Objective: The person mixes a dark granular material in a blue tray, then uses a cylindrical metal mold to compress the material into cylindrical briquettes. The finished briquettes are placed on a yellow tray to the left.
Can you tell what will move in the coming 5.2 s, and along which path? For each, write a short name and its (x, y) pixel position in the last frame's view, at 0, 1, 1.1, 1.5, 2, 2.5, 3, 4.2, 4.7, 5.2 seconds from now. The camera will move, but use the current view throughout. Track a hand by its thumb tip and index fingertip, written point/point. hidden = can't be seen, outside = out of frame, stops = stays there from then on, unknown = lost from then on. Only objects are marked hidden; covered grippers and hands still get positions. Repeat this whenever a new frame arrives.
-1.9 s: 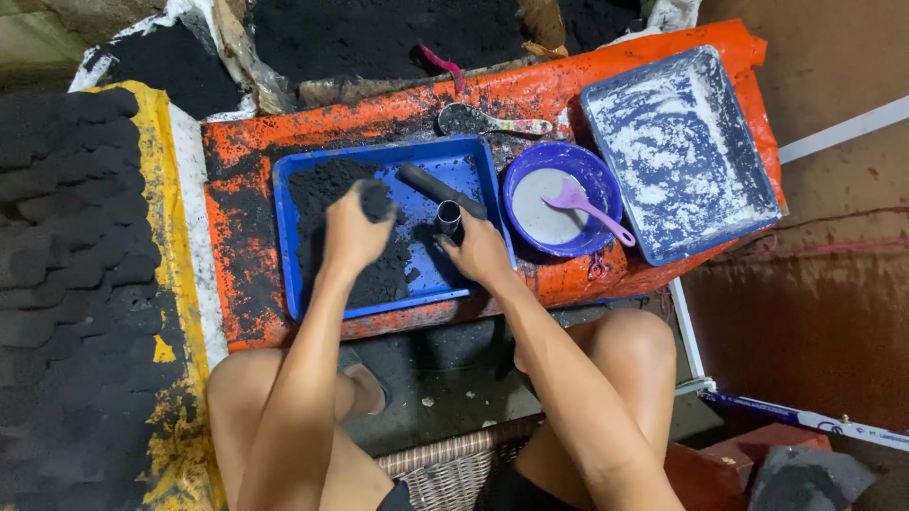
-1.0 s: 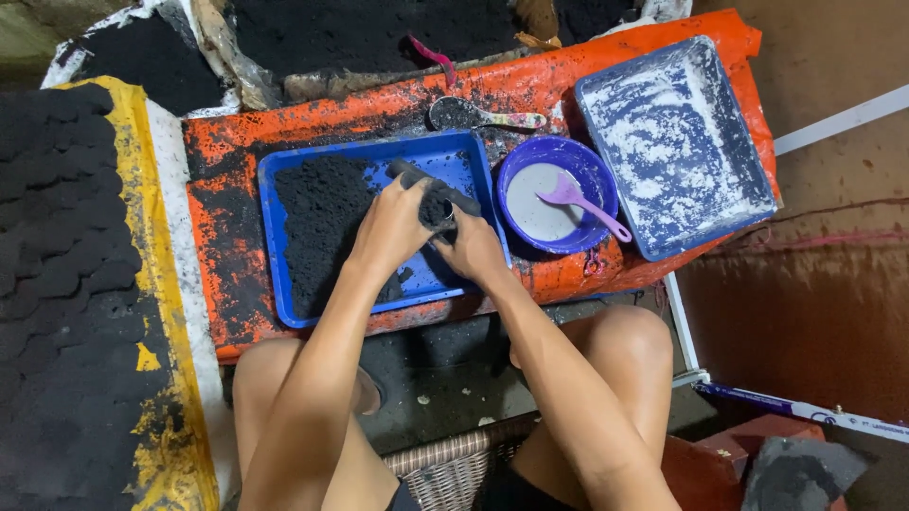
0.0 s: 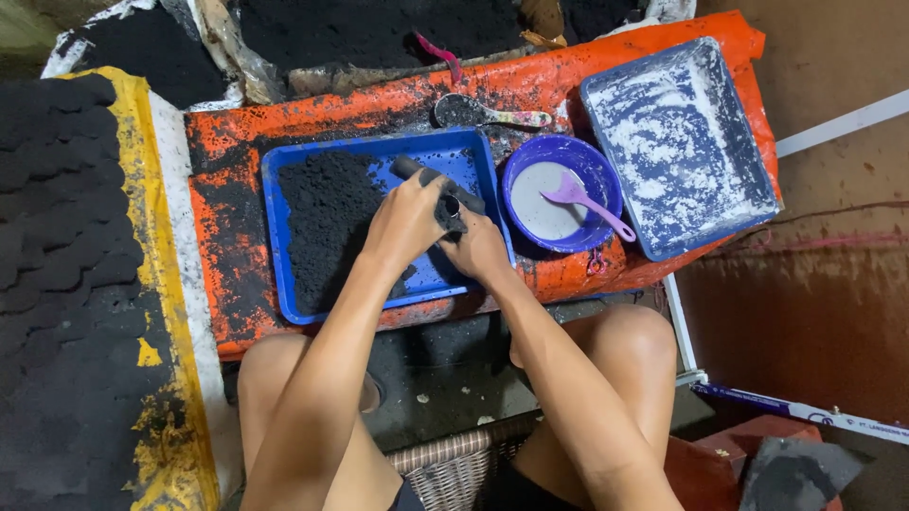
cylindrical metal mold: (450, 217) (454, 229) (455, 230) (457, 225) (455, 217) (468, 239) (462, 237) (457, 243) (455, 234) (440, 235)
left hand: (446, 218)/(445, 184) (443, 212)/(459, 176) (446, 210)/(461, 179) (455, 220)/(460, 186) (429, 262)/(420, 189) (433, 247)/(445, 217) (392, 246)/(398, 221) (452, 224)/(459, 191) (468, 228)/(458, 188) (440, 264)/(430, 204)
right hand: (437, 233)/(447, 208) (436, 222)/(450, 233) (433, 222)/(449, 232) (438, 226)/(450, 230) (443, 233)/(456, 232) (446, 257)/(465, 231) (443, 256)/(460, 228) (436, 238)/(452, 244) (439, 240)/(450, 244) (435, 254)/(442, 230)

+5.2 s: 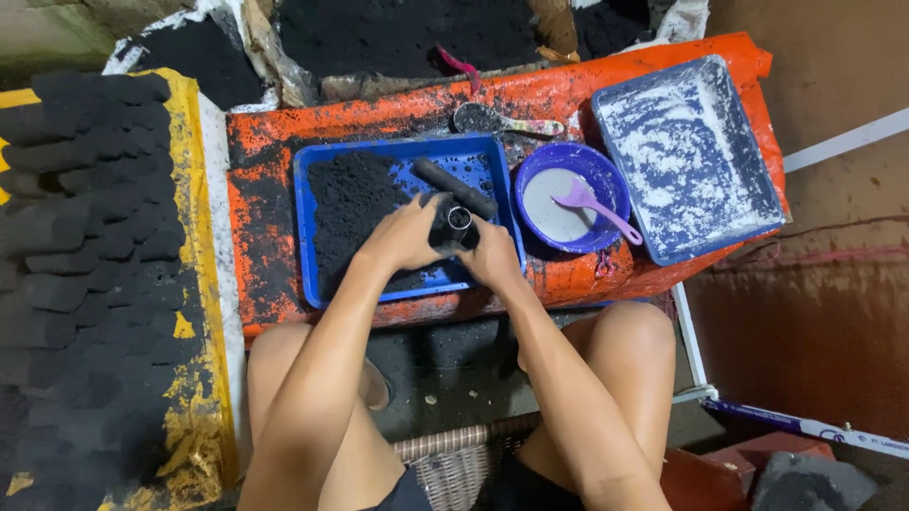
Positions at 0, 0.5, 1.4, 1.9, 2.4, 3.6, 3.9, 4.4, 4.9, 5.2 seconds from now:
dark tamping rod: (454, 187) (454, 187) (491, 182) (478, 196) (472, 193) (469, 187) (483, 187) (477, 183) (474, 187) (479, 176)
left hand: (455, 252)/(447, 198) (442, 261)/(439, 210) (458, 247)/(457, 204) (450, 244)/(461, 202) (448, 239)/(457, 205) (446, 244)/(448, 226) (447, 245)/(458, 217) (446, 239)/(456, 223) (448, 248)/(454, 219) (456, 243)/(458, 212)
right hand: (450, 246)/(458, 224) (487, 226)/(485, 188) (505, 159)/(522, 167) (472, 181)/(495, 180) (456, 176)/(484, 181) (459, 181)/(475, 167) (484, 161)/(503, 164) (471, 157)/(490, 160) (457, 171)/(465, 174) (475, 128)/(476, 157)

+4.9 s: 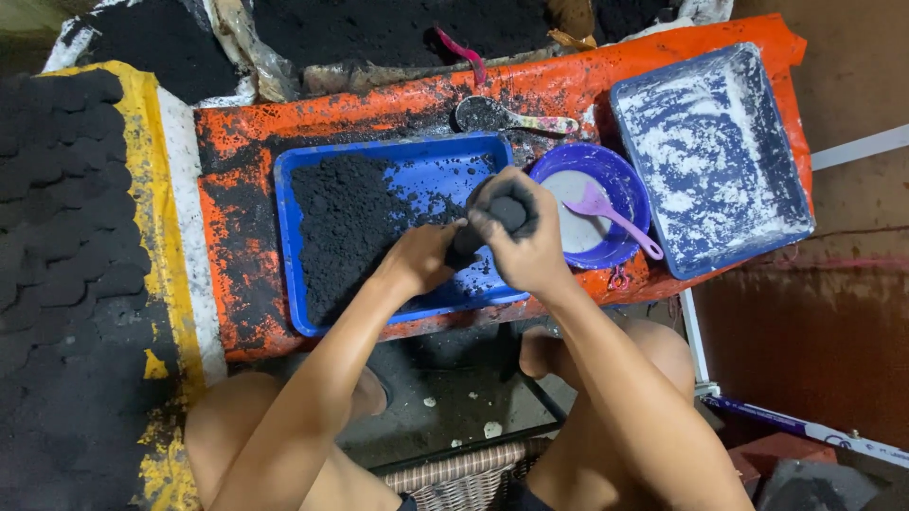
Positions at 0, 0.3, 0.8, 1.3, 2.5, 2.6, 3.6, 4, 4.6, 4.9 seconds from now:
dark tamping rod: (490, 224) (495, 210) (490, 211) (483, 219) (485, 227) (484, 225) (466, 231) (465, 233) (491, 224) (479, 238)
left hand: (453, 273)/(460, 237) (462, 266)/(464, 230) (460, 271)/(462, 239) (456, 266)/(464, 232) (459, 265)/(465, 234) (457, 265)/(466, 230) (451, 274)/(452, 253) (440, 268)/(447, 233) (438, 274)/(442, 225) (484, 265)/(477, 249)
right hand: (471, 209)/(480, 211) (493, 157)/(492, 190) (482, 161)/(477, 194) (464, 182)/(464, 208) (475, 193)/(477, 227) (473, 194)/(475, 228) (453, 208)/(455, 232) (454, 206)/(455, 230) (483, 199)/(480, 226) (461, 217)/(461, 240)

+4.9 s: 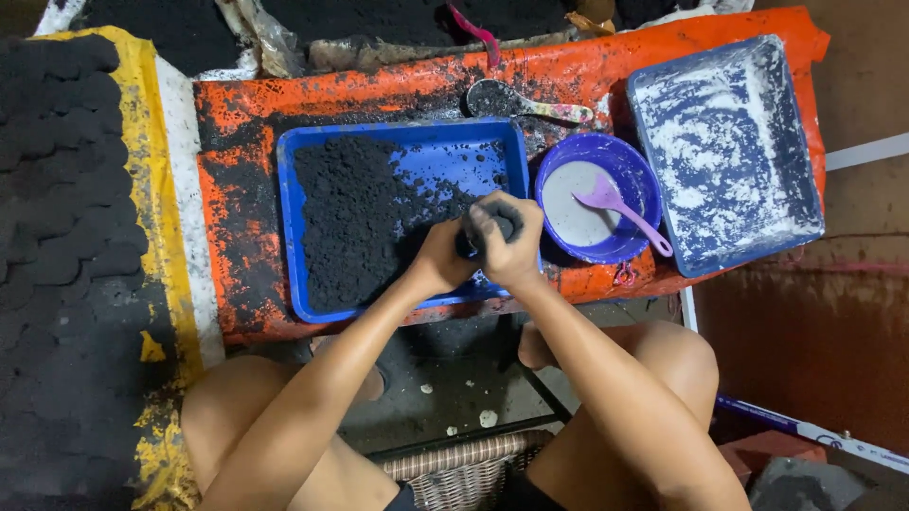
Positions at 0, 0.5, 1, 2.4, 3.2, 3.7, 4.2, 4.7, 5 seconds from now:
dark tamping rod: (490, 230) (488, 228) (499, 227) (493, 249) (495, 250) (491, 242) (500, 246) (500, 243) (504, 232)
left hand: (491, 257)/(484, 240) (488, 252)/(484, 250) (491, 247)/(490, 251) (507, 254)/(501, 248) (503, 267)/(497, 274) (489, 264)/(489, 262) (493, 248)/(498, 243) (487, 249)/(492, 238) (504, 240)/(507, 251)
right hand: (473, 207)/(471, 231) (474, 214)/(471, 235) (478, 214)/(483, 236) (504, 262)/(463, 234) (506, 247)/(484, 240) (490, 262)/(506, 233) (498, 269)/(500, 235) (474, 241)/(512, 248) (478, 241)/(499, 211)

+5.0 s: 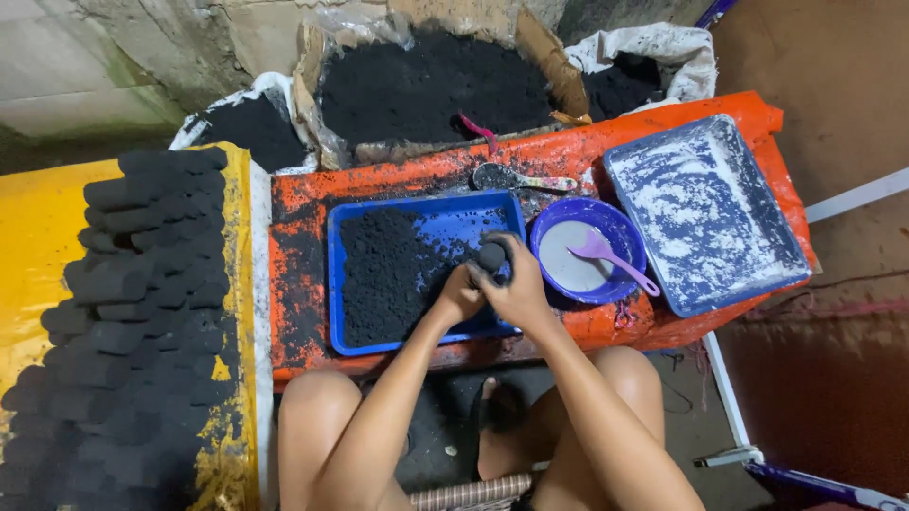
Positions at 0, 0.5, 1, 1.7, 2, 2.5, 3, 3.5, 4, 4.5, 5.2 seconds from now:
dark tamping rod: (489, 260) (491, 262) (489, 256) (483, 254) (490, 248) (493, 246) (494, 248) (498, 242) (502, 247) (498, 253) (484, 245)
left hand: (497, 274)/(501, 284) (496, 275)/(498, 279) (495, 289)/(492, 271) (515, 253)/(505, 272) (509, 224)/(506, 257) (522, 232)/(506, 266) (511, 240)/(502, 260) (526, 250)/(503, 263) (523, 256)/(505, 266) (520, 259)/(506, 268) (505, 246)/(500, 254)
right hand: (469, 268)/(484, 244) (467, 257)/(479, 262) (507, 267)/(510, 248) (459, 286)/(460, 271) (464, 289)/(464, 276) (460, 292)/(460, 275) (459, 284)/(462, 288) (468, 286)/(473, 291) (462, 271)/(466, 286) (459, 281)/(466, 280) (453, 277)/(454, 281)

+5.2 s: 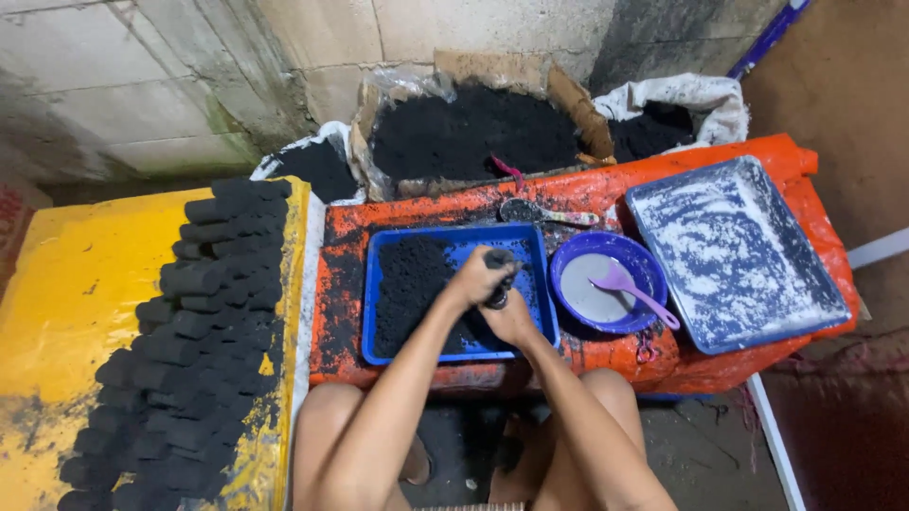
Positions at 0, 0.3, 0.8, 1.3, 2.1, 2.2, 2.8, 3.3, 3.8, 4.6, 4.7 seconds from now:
left hand: (517, 267)/(511, 274) (512, 247)/(508, 271) (512, 265)/(511, 285) (519, 266)/(514, 273) (515, 260)/(515, 282) (514, 262)/(515, 284) (506, 309)/(498, 296) (520, 308)/(511, 306) (519, 309)/(515, 313) (511, 304)/(512, 315) (513, 301)/(511, 315)
right hand: (471, 296)/(473, 301) (471, 295)/(473, 293) (478, 297)/(478, 291) (478, 302)/(477, 294) (480, 317)/(482, 304) (481, 316)/(483, 301) (514, 289)/(519, 257) (468, 256)/(484, 280) (465, 247)/(485, 275) (473, 251)/(483, 276) (475, 253)/(482, 279)

